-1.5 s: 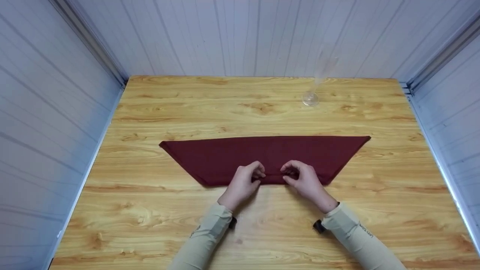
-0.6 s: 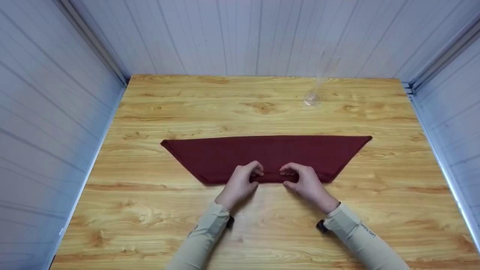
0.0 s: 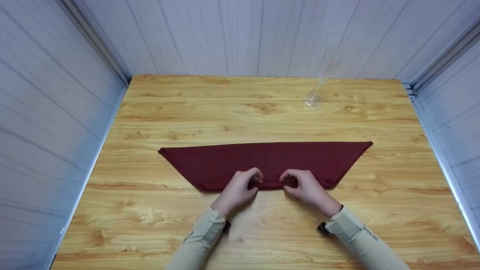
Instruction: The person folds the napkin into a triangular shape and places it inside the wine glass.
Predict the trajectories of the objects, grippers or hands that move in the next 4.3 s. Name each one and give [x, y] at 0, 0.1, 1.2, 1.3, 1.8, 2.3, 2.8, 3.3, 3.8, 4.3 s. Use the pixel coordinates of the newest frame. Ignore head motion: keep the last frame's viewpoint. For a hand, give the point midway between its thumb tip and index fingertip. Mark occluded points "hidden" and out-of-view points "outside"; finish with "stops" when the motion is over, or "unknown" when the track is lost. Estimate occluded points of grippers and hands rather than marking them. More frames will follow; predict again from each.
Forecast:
left hand: [257, 182] [257, 182] [253, 173] [253, 173] [254, 172] [256, 176] [254, 175] [252, 176] [248, 172] [244, 171]
right hand: [280, 182] [279, 183] [280, 175] [280, 176] [279, 177] [278, 176] [278, 176] [278, 173] [278, 170] [279, 169]

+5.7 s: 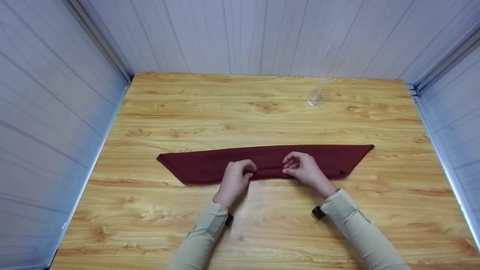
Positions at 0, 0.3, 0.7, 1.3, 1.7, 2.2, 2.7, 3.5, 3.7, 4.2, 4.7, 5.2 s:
left hand: [251, 171] [251, 170] [250, 170] [245, 174] [243, 172] [243, 170] [242, 167] [241, 165] [243, 166] [253, 168] [253, 169] [252, 164]

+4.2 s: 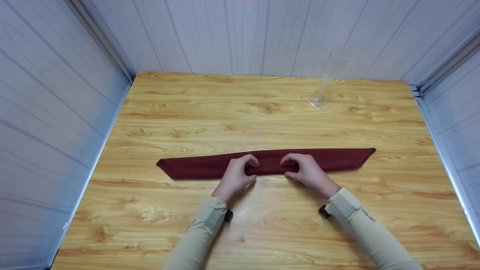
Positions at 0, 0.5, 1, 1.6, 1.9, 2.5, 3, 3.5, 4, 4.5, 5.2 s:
left hand: [254, 169] [254, 170] [253, 166] [252, 160] [252, 159] [255, 161] [261, 162] [260, 155] [259, 152] [258, 151] [256, 150]
right hand: [280, 168] [281, 169] [282, 168] [282, 166] [281, 164] [279, 165] [278, 162] [278, 156] [280, 152] [284, 160] [286, 152]

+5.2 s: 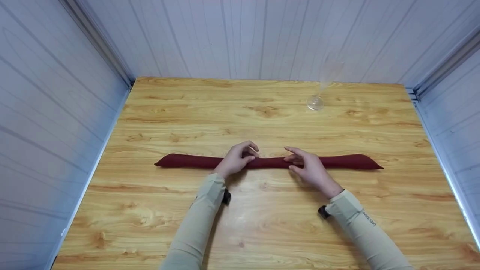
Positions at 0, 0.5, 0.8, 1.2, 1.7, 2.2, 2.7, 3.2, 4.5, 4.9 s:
dark red cloth napkin: [271, 163] [274, 162] [273, 162] [273, 162] [273, 161] [274, 162] [275, 162] [277, 163] [280, 166] [281, 167]
left hand: [254, 153] [268, 159] [268, 159] [265, 159] [264, 159] [269, 156] [271, 154] [271, 157] [273, 166] [275, 166]

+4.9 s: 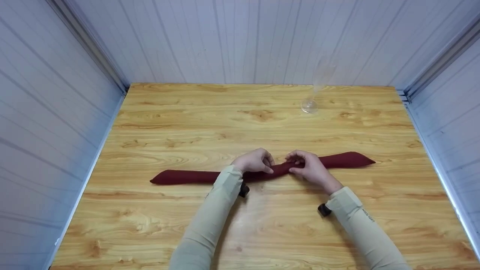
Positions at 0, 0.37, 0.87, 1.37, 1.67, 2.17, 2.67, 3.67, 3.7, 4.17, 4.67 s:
dark red cloth napkin: [277, 170] [277, 169] [279, 162] [282, 150] [284, 142] [289, 132] [290, 130] [284, 138] stops
left hand: [271, 169] [271, 167] [273, 160] [278, 147] [281, 139] [288, 130] [285, 128] [285, 117] [285, 117] [280, 111] [280, 110]
right hand: [285, 163] [286, 162] [292, 154] [288, 152] [286, 145] [287, 133] [290, 125] [293, 115] [293, 115] [287, 114] [285, 115]

